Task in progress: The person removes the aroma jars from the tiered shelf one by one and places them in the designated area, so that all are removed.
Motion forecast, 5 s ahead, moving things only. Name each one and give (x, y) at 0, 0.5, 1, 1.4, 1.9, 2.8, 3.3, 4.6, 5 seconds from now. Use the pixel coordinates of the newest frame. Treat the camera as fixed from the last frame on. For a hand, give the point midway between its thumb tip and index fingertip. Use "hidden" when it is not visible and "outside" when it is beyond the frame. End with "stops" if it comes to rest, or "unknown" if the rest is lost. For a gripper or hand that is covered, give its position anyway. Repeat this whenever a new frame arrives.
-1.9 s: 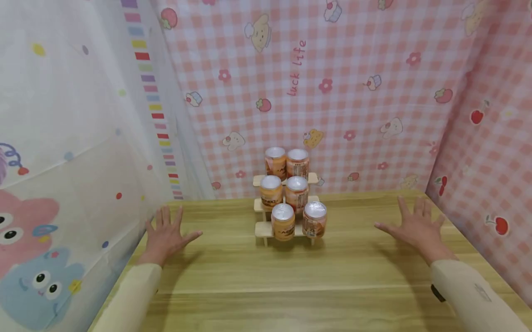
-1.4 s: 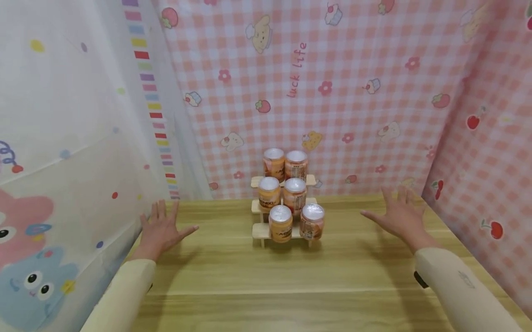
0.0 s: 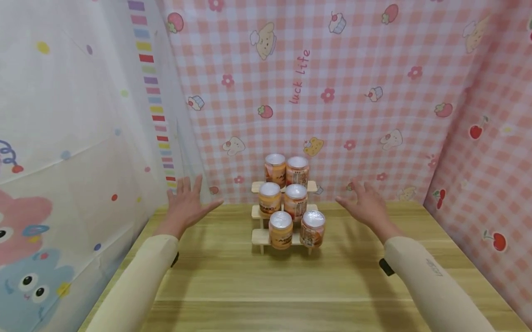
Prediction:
orange aroma jar with silver lid: (275, 169) (275, 169) (275, 169) (275, 169) (275, 169) (275, 169) (276, 169) (215, 175) (204, 196)
left hand: (212, 186) (225, 179) (236, 173) (242, 171) (245, 167) (263, 158) (273, 161) (213, 166) (204, 187)
right hand: (340, 186) (330, 187) (322, 193) (318, 189) (311, 184) stops

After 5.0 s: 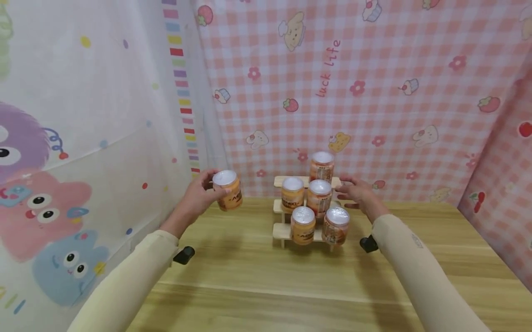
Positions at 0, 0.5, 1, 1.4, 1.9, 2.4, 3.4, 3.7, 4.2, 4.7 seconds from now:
orange aroma jar with silver lid: (228, 189) (247, 219) (268, 241) (278, 257) (281, 262) stops
left hand: (228, 180) (246, 209) (267, 231) (277, 245) (280, 250) (266, 220) (284, 163) (293, 154) (312, 152) (321, 159)

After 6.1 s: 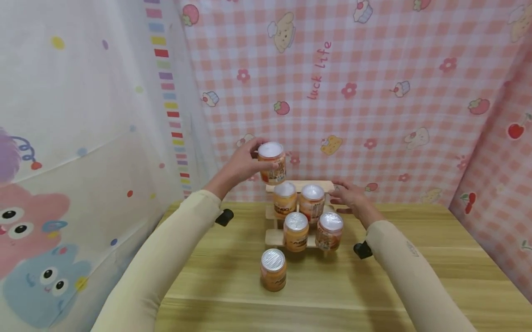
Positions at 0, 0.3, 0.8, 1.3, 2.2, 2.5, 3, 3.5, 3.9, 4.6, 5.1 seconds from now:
peach-orange aroma jar with silver lid: (273, 163) (259, 176) (242, 214) (242, 238) (244, 263) (247, 269) stops
left hand: (274, 155) (260, 168) (244, 204) (242, 227) (246, 253) (247, 255) (247, 240) (250, 215) (258, 198) (272, 187) (281, 191)

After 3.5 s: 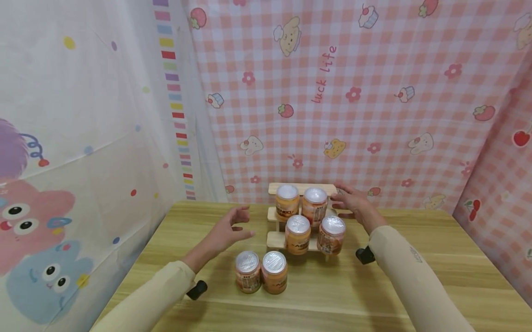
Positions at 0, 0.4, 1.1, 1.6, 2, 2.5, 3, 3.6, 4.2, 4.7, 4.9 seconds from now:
orange aroma jar with silver lid: (288, 201) (288, 201) (288, 201) (288, 200) (287, 201) (285, 199) (273, 197) (249, 202) (219, 223) (216, 246) (218, 252)
left hand: (252, 216) (260, 200) (275, 189) (284, 193) (286, 194) (285, 193) (272, 187) (249, 193) (218, 214) (216, 237) (218, 243)

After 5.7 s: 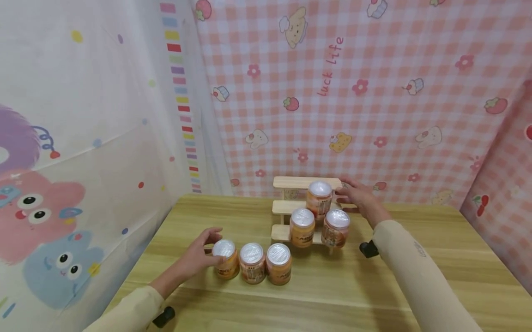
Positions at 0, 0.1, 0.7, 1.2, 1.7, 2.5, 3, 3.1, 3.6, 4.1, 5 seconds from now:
peach-orange aroma jar with silver lid: (319, 198) (319, 198) (319, 198) (319, 198) (319, 198) (319, 198) (320, 198) (321, 196) (308, 179) (272, 171) (208, 200)
left hand: (226, 239) (225, 234) (237, 206) (267, 187) (298, 181) (319, 188) (319, 190) (319, 188) (306, 170) (273, 163) (209, 190)

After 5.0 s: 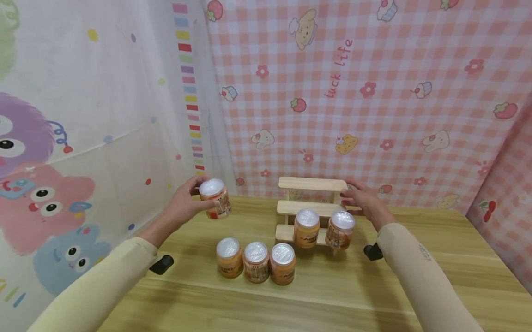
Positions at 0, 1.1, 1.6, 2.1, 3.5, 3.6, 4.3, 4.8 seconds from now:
peach-orange aroma jar with silver lid: (216, 198) (200, 248) (207, 253) stops
left hand: (216, 189) (202, 236) (203, 233) (204, 212) (256, 164) (261, 163) (279, 171) (283, 178)
right hand: (341, 183) (341, 183) (341, 183) (341, 183) (366, 195) (366, 195) (356, 210) (347, 217)

